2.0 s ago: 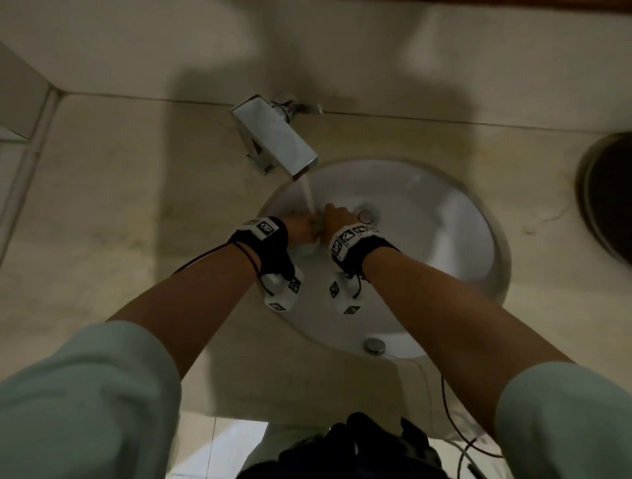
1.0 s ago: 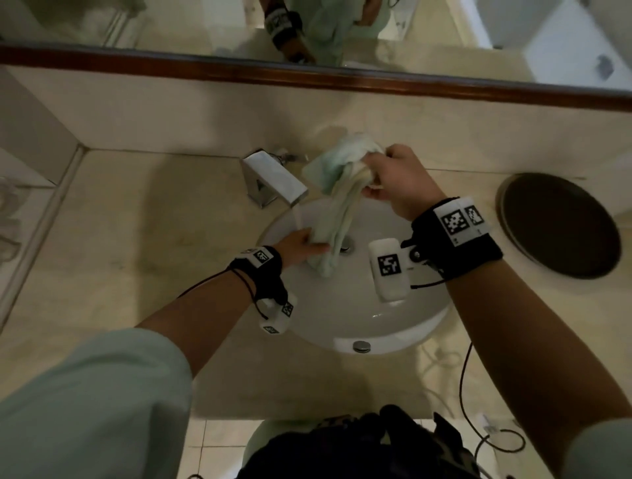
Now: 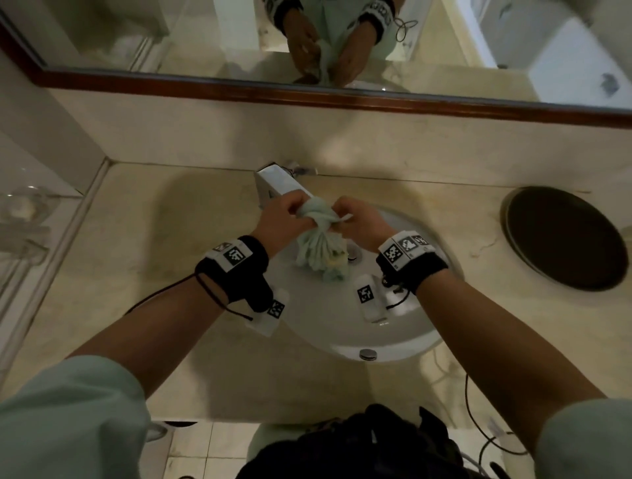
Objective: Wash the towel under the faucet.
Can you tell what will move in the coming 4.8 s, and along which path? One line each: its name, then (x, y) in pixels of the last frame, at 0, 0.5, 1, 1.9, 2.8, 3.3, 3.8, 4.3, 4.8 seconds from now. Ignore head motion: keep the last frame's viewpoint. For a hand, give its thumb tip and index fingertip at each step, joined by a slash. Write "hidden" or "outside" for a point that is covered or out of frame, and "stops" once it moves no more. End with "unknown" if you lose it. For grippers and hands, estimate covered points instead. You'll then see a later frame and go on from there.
light green towel: (321, 242) (314, 253) (316, 267) hidden (318, 262) (338, 235) (328, 238) (311, 246) (312, 258)
left hand: (318, 220)/(309, 216) (311, 237)/(304, 234) (312, 258)/(306, 238) (327, 278)/(320, 249) (310, 250)/(309, 256) (333, 275)/(321, 229) (314, 245)/(304, 233) (318, 246)/(310, 224) (317, 253)/(305, 244)
right hand: (328, 227)/(333, 219) (329, 229)/(330, 226) (329, 266)/(330, 253) (307, 278)/(319, 247) (330, 244)/(327, 241) (363, 211)/(341, 207) (364, 235)/(351, 231) (310, 258)/(319, 225) (312, 252)/(320, 241)

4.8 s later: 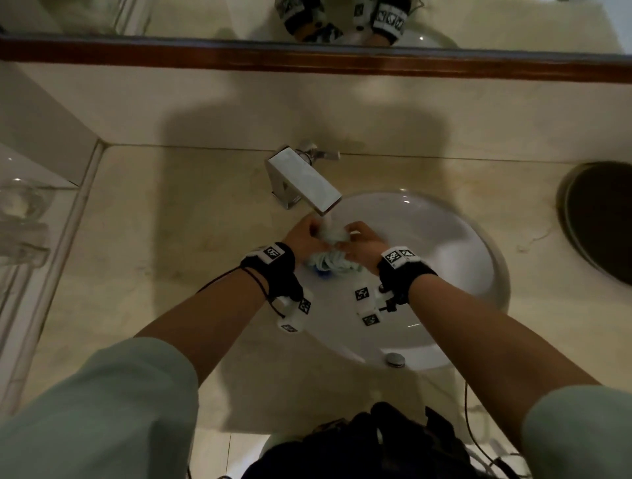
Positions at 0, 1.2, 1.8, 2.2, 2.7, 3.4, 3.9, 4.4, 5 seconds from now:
light green towel: (333, 253) hidden (327, 274) (334, 255) (346, 235) (332, 244) (366, 227) (352, 246) (341, 263)
left hand: (339, 249)/(325, 236) (338, 267)/(343, 235) (329, 261)/(325, 246) (329, 263)/(326, 228) (334, 234)/(330, 222) (303, 240)/(311, 221) (374, 269)/(365, 247) (343, 231)/(340, 231) (338, 227)/(334, 239)
right hand: (334, 247)/(342, 232) (320, 274)/(336, 236) (329, 267)/(336, 232) (344, 252)/(342, 231) (339, 239)/(359, 210) (351, 234)/(359, 213) (371, 186)/(380, 202) (391, 227)/(396, 226) (337, 247)/(351, 246)

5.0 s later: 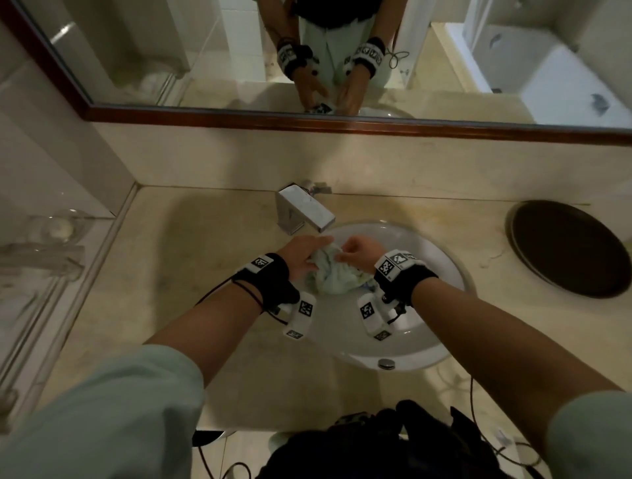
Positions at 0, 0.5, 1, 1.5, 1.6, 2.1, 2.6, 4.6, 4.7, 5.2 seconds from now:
light green towel: (336, 270) (345, 260) (349, 255) (348, 250) (348, 248) (351, 265) (335, 286) (333, 283) (332, 278) (344, 258)
left hand: (334, 239)/(330, 249) (335, 241)/(330, 251) (325, 235)/(330, 248) (352, 264)/(345, 250) (344, 261)/(338, 250) (333, 262)/(340, 252) (327, 273)/(315, 251) (327, 281)/(327, 266) (328, 277)/(324, 267) (349, 275)/(331, 238)
right hand: (332, 257)/(343, 258) (356, 234)/(358, 230) (362, 213)/(363, 208) (371, 207)/(372, 201) (379, 212)/(382, 207) (382, 236)/(388, 237) (351, 280)/(355, 276) (337, 275)/(343, 263) (344, 279)/(347, 264) (351, 252)/(354, 234)

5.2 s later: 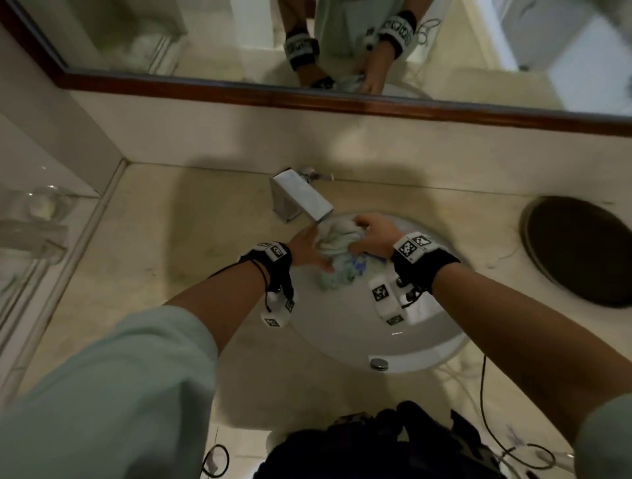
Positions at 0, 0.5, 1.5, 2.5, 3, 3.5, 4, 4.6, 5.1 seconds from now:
light green towel: (341, 253) (343, 247) (326, 262) (319, 260) (329, 255) (324, 260) (332, 267) (335, 271) (352, 250)
left hand: (344, 273)/(328, 229) (341, 254)/(348, 237) (314, 248)/(324, 246) (301, 252)/(302, 248) (328, 242)/(334, 241) (337, 251)/(323, 253) (328, 234)/(325, 241) (318, 241)/(325, 230) (360, 260)/(348, 237)
right hand: (348, 247)/(353, 227) (356, 258)/(364, 237) (335, 244)/(329, 251) (316, 282)/(327, 242) (329, 270)/(350, 235) (333, 264)/(337, 243) (338, 247)/(344, 233) (337, 232)/(346, 223) (342, 186)/(357, 183)

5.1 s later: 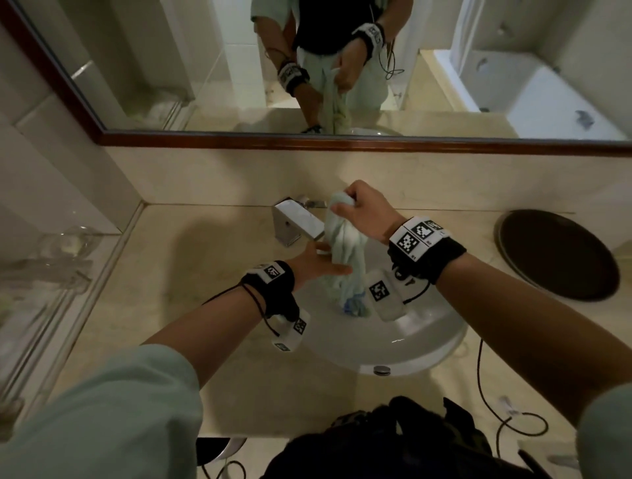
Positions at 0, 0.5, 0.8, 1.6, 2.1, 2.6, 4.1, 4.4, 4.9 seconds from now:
light green towel: (346, 257) (342, 276) (339, 281) (337, 275) (340, 276) (330, 288) (341, 293) (339, 296) (340, 290)
left hand: (354, 265)/(342, 248) (338, 256)/(329, 252) (330, 248)/(330, 245) (341, 249)/(317, 247) (316, 239)/(312, 250) (313, 245)/(309, 256) (328, 295)/(322, 290) (327, 303)/(324, 297) (339, 297)/(335, 286)
right hand: (333, 203)/(345, 200) (352, 232)/(358, 227) (333, 260)/(341, 256) (334, 238)/(344, 238) (361, 246)/(368, 242) (346, 263)/(353, 262) (319, 316)/(324, 284) (318, 311)/(325, 281) (355, 290)/(362, 294)

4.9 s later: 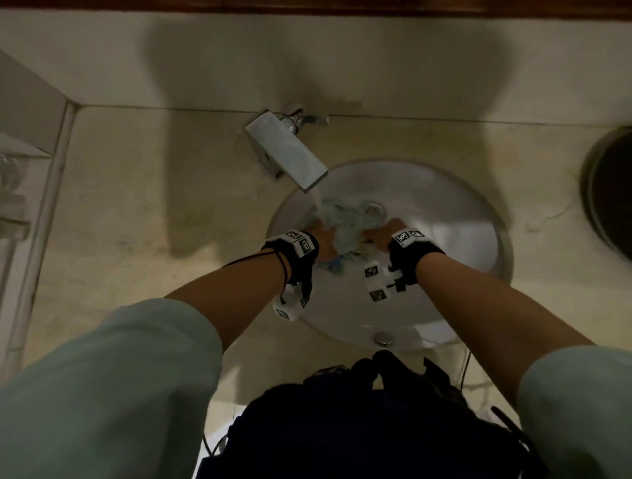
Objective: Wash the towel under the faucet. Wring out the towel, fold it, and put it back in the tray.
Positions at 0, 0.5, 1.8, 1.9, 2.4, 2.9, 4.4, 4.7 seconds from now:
light green towel: (346, 233) (329, 246) (337, 249) (343, 239) (343, 232) (343, 227) (470, 231) (479, 175)
left hand: (344, 245)/(341, 226) (324, 239)/(321, 217) (318, 261)/(315, 221) (320, 254)/(312, 230) unknown
right hand: (365, 236)/(374, 238) (329, 234)/(335, 228) unknown

